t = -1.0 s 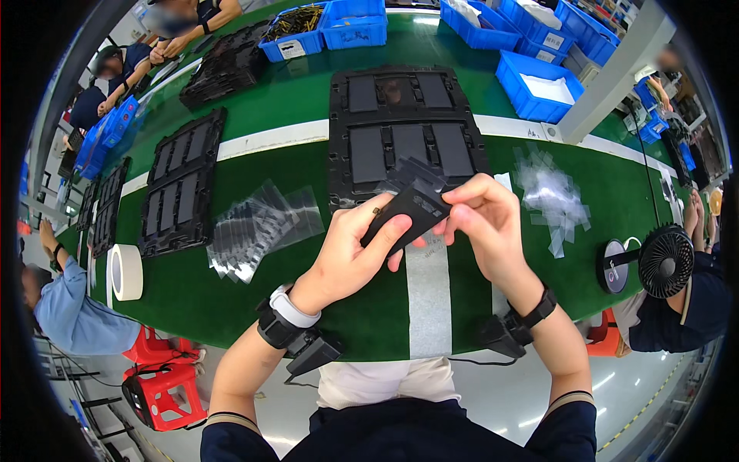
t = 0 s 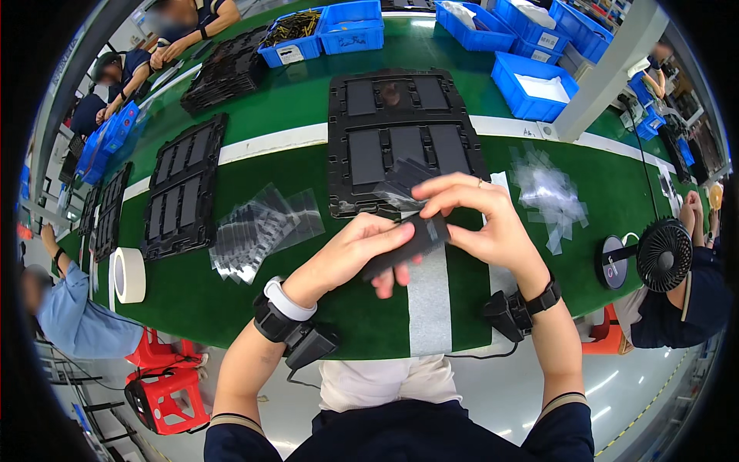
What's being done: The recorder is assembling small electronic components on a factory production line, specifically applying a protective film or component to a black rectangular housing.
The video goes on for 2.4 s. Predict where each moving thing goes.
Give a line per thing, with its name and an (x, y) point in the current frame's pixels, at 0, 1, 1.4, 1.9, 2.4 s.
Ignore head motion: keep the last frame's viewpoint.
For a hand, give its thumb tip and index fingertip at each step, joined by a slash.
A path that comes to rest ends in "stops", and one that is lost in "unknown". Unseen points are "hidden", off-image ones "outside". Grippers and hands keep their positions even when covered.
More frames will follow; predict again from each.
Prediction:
black rectangular panel: (406, 244) (414, 211) (414, 200) (411, 111) (400, 98)
bunch of translucent plastic sleeves: (404, 186) (404, 177) (398, 173) (416, 182) (421, 184)
left hand: (407, 218)/(415, 253) (396, 211)/(413, 212) (403, 215)/(410, 216) (410, 216)/(413, 192) (415, 218)/(421, 200)
right hand: (442, 223)/(427, 205) (447, 200)/(465, 199) (432, 197)/(435, 193) (418, 103)/(423, 104) (405, 131)/(409, 111)

